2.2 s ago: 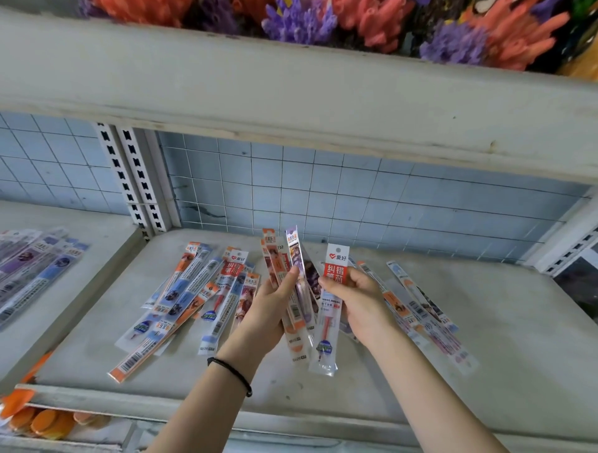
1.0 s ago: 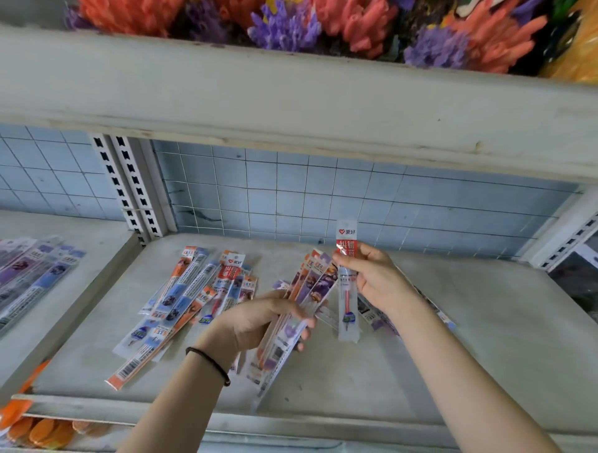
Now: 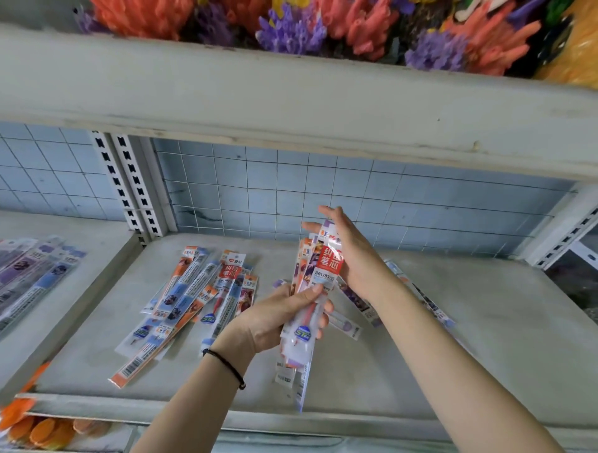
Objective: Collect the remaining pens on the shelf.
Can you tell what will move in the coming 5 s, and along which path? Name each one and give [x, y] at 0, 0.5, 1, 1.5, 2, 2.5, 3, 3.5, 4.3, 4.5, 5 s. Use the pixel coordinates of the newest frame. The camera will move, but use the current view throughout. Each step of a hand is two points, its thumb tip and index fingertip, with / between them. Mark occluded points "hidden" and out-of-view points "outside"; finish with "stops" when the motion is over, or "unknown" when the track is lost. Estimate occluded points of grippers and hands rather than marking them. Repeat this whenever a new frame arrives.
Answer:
bunch of pen refill packets: [306, 304] [308, 274] [273, 283] [270, 292] [290, 294] [288, 294] [297, 297] [285, 289] [295, 305] [293, 305] [276, 291]
wide red-label refill packet: [315, 294] [313, 271] [273, 285] [272, 292] hidden hidden hidden hidden hidden hidden hidden
purple and white refill packet: [332, 316] [332, 316] [332, 316] [319, 289] [298, 297] [297, 296] [305, 303] hidden hidden hidden hidden
purple refill packet: [357, 301] [357, 301] [357, 301] [357, 301] [357, 301] [358, 278] [346, 266] [305, 287] [321, 323] [319, 319] [336, 259]
wide red-label refill packet: hidden hidden hidden hidden hidden [357, 287] [355, 304] [334, 311] [353, 289] [353, 289] [363, 289]
orange picture refill packet: [387, 295] [387, 295] [387, 295] [387, 295] hidden hidden hidden [322, 322] [344, 286] [343, 291] [353, 279]
left hand: [327, 288]/[329, 298] [333, 282]/[328, 286] [295, 279]/[292, 285] [282, 270]/[286, 279] [303, 271]/[305, 273] [301, 271]/[301, 273] [310, 276]/[315, 278] [300, 274]/[304, 272] [323, 313]/[323, 303] [321, 308]/[320, 303] [280, 267]/[292, 272]
right hand: [328, 207]/[313, 211] [311, 192]/[296, 197] [325, 228]/[320, 231] [313, 292]/[319, 288] [342, 291]/[362, 287] [355, 297]/[365, 301] [338, 281]/[335, 280] [324, 290]/[319, 280] [329, 258]/[327, 257] [329, 264]/[329, 259] [359, 258]/[361, 265]

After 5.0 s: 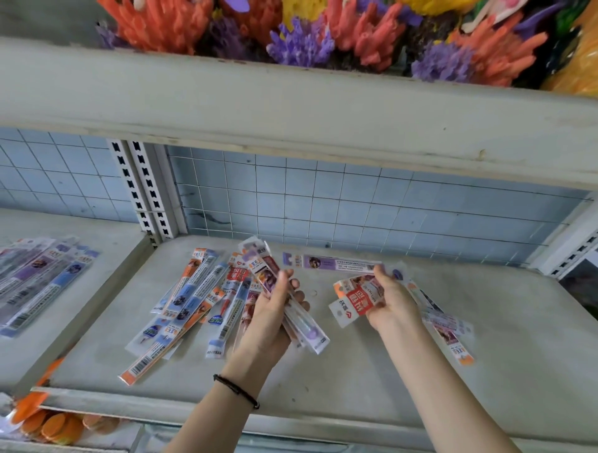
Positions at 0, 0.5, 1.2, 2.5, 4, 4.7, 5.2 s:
bunch of pen refill packets: [282, 294] [268, 278] [304, 316] [289, 292] [340, 309] [325, 310] [281, 298]
purple refill packet: [341, 264] [277, 278] [308, 325] hidden hidden hidden hidden
wide red-label refill packet: [369, 294] [345, 340] [344, 304] [300, 280] [343, 312] [324, 315] [283, 301]
orange picture refill packet: [360, 284] [330, 337] [326, 307] [290, 267] hidden hidden hidden
clear pale refill packet: [441, 320] [441, 320] [441, 320] [441, 320] [427, 304] [376, 310] [352, 261]
white refill packet with orange tip: [436, 318] [436, 318] [436, 318] [436, 318] [436, 322] [364, 328] [345, 264]
left hand: [286, 271]/[298, 276] [280, 256]/[282, 262] [329, 297]/[337, 304] [307, 265]/[305, 268] [363, 288]/[359, 289] [350, 303]/[349, 295] [299, 277]/[303, 274]
right hand: [366, 263]/[368, 270] [319, 308]/[322, 304] [343, 257]/[340, 277] [327, 288]/[329, 284] [390, 294]/[393, 292] [342, 262]/[341, 277] [376, 249]/[379, 254]

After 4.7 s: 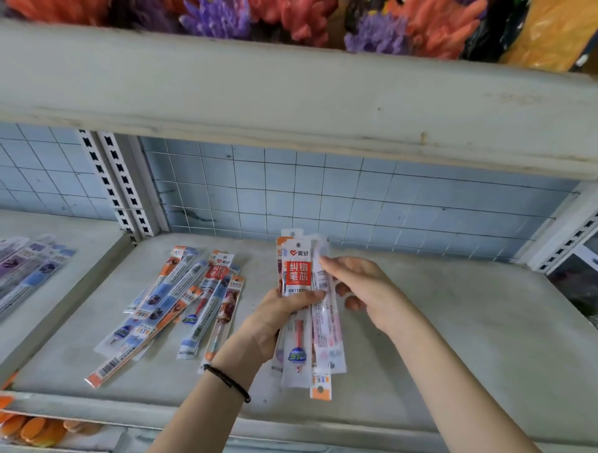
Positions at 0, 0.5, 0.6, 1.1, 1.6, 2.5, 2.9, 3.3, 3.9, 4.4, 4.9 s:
bunch of pen refill packets: [299, 308] [254, 296] [257, 299] [259, 290] [263, 295] [293, 301] [202, 289] [129, 288] [141, 299] [152, 286] [122, 270]
wide red-label refill packet: [297, 313] [257, 299] [260, 303] [262, 295] [265, 301] [291, 312] [203, 289] [129, 293] [141, 304] [152, 293] hidden
clear pale refill packet: [327, 308] [324, 259] [321, 257] [265, 272] hidden hidden hidden hidden hidden hidden hidden
white refill packet with orange tip: [321, 327] [318, 261] [315, 253] [263, 261] [267, 279] hidden hidden hidden hidden hidden hidden
wide red-label refill packet: [206, 290] [206, 290] [206, 290] [206, 290] [206, 290] [206, 290] [206, 290] [206, 290] [219, 279] [168, 270] [134, 266]
orange barcode refill packet: [222, 319] [222, 319] [222, 319] [222, 319] [222, 319] [222, 319] [222, 319] [222, 319] [221, 331] [173, 333] [187, 301]
left hand: [323, 301]/[324, 293] [274, 274]/[278, 271] [278, 278]/[282, 269] [274, 267]/[281, 260] [284, 280]/[282, 275] [321, 308]/[311, 305] [231, 265]/[230, 270] [154, 271]/[158, 276] [160, 282]/[174, 283] [166, 269]/[188, 267] [147, 256]/[146, 255]
right hand: [317, 258]/[318, 274] [355, 245]/[359, 250] [349, 254]/[350, 258] [288, 311]/[301, 308] [284, 330]/[284, 308] [274, 243]/[277, 220] [256, 239]/[253, 241] [186, 298]/[222, 297] [211, 304]/[213, 286] [155, 302]/[164, 282] [188, 301]/[186, 277]

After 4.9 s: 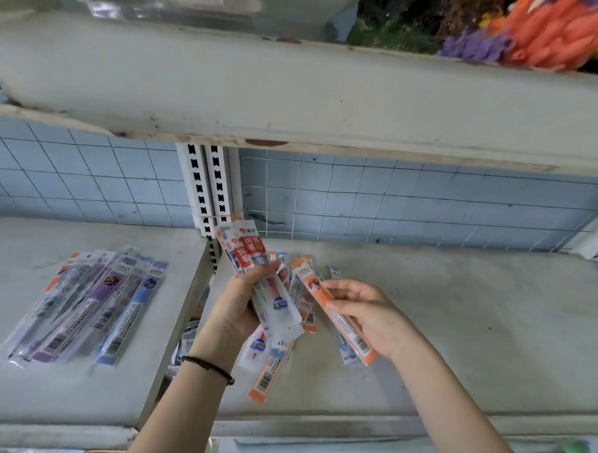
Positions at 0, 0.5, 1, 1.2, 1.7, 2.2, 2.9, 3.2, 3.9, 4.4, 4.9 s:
bunch of pen refill packets: [260, 283] [299, 301] [267, 301] [272, 304] [285, 311] [278, 313] [234, 307] [229, 306] [258, 303] [273, 300] [270, 305]
orange barcode refill packet: [334, 311] [315, 295] [274, 287] [278, 291] hidden hidden hidden hidden hidden hidden hidden
blue refill packet: [342, 332] [342, 332] [342, 332] [328, 293] [318, 300] [288, 307] [236, 303] [230, 302] [267, 296] [289, 302] [281, 314]
blue refill packet: [290, 301] [290, 301] [290, 301] [290, 301] [290, 301] [290, 301] [290, 301] [288, 287] [328, 254] [350, 269] [342, 283]
blue refill packet: [280, 300] [280, 300] [280, 300] [280, 300] [280, 300] [280, 300] [280, 300] [305, 324] [308, 300] [310, 281] [305, 298]
left hand: [285, 268]/[278, 266] [330, 295]/[328, 282] [291, 292]/[289, 291] [296, 298]/[293, 304] [309, 285]/[320, 291] [303, 315]/[309, 292] [257, 302]/[258, 294] [251, 299]/[253, 291] [279, 295]/[286, 283] [301, 301]/[299, 286] [295, 317]/[294, 294]
right hand: [326, 310]/[320, 286] [305, 271]/[309, 271] [311, 310]/[335, 301] [328, 305]/[338, 313] [313, 291]/[309, 278] [290, 293]/[290, 289] [271, 303]/[297, 289] [285, 298]/[298, 294] [310, 266]/[320, 265] [294, 292]/[296, 288] [329, 272]/[324, 268]

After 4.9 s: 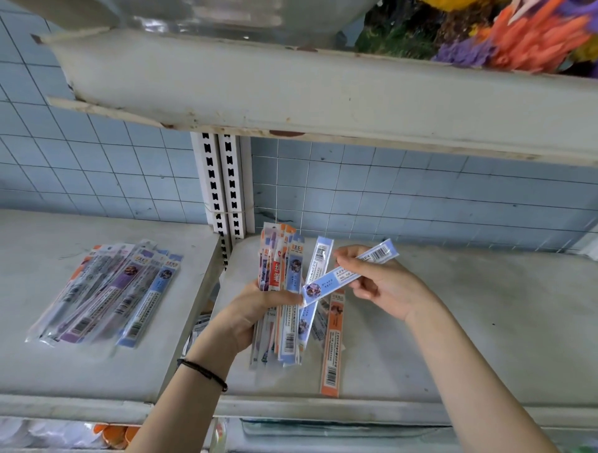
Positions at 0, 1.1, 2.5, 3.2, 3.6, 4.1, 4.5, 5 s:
bunch of pen refill packets: [280, 294] [288, 282] [252, 283] [253, 289] [283, 295] [276, 301] [255, 294] [254, 290]
long orange refill packet: [332, 344] [332, 344] [334, 333] [352, 324] [353, 297] [297, 289] [274, 283] [274, 276]
blue refill packet: [349, 272] [281, 254] [264, 293] [264, 296] [295, 304] [280, 313] [257, 303] [257, 298]
blue refill packet: [313, 290] [318, 274] [251, 298] [249, 305] [282, 310] [265, 318] [243, 312] [244, 307]
black-label refill packet: hidden hidden [310, 295] [310, 295] [310, 295] [310, 295] [335, 299] [375, 259]
slim orange refill packet: hidden hidden hidden [317, 261] [319, 264] [319, 264] [333, 265] [352, 281]
left hand: [304, 305]/[303, 285] [299, 259]/[306, 256] [268, 261]/[267, 266] [275, 278]/[271, 276] [308, 284]/[306, 278] [300, 294]/[298, 286] [273, 282]/[276, 275] [271, 276]/[273, 272]
right hand: [336, 263]/[331, 260] [318, 258]/[330, 278] [318, 323]/[330, 309] [334, 307]/[333, 292] [342, 275]/[344, 273] [319, 263]/[319, 264] [341, 306]/[325, 293] [378, 244]/[376, 251]

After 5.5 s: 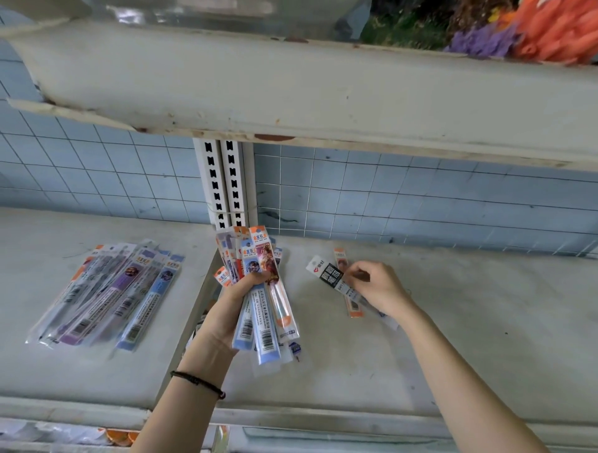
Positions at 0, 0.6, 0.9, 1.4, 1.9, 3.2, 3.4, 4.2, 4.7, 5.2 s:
bunch of pen refill packets: [256, 295] [261, 301] [261, 301] [261, 300] [268, 300] [189, 298] [199, 299] [231, 300] [240, 303] [256, 290]
blue refill packet: [259, 304] [263, 308] [263, 309] [263, 308] [272, 306] [196, 300] [203, 300] [233, 302] [243, 310] [260, 297]
black-label refill packet: [350, 291] [346, 272] [342, 284] [346, 291] [288, 282] hidden hidden hidden hidden hidden
slim orange refill packet: [348, 283] [338, 296] [351, 299] [352, 302] [270, 301] hidden hidden hidden hidden hidden
orange barcode refill packet: hidden hidden hidden hidden hidden [234, 296] [249, 297] [278, 284] [315, 311] [269, 281]
wide red-label refill packet: hidden hidden hidden hidden hidden [272, 304] [275, 303] [309, 289] [329, 310] [291, 291]
left hand: [273, 282]/[275, 274] [276, 287]/[279, 278] [276, 286]/[280, 278] [277, 289]/[282, 280] [285, 279]/[294, 270] [209, 277]/[208, 275] [216, 276]/[219, 275] [248, 281]/[252, 279] [259, 289]/[263, 282] [271, 275]/[274, 266]
right hand: [343, 278]/[343, 280] [325, 279]/[356, 267] [333, 289]/[347, 259] [335, 293]/[344, 289] [276, 274]/[281, 253] [246, 309]/[268, 285] [253, 311]/[269, 293] [304, 299]/[302, 297] [328, 313]/[330, 310] [276, 296]/[280, 285]

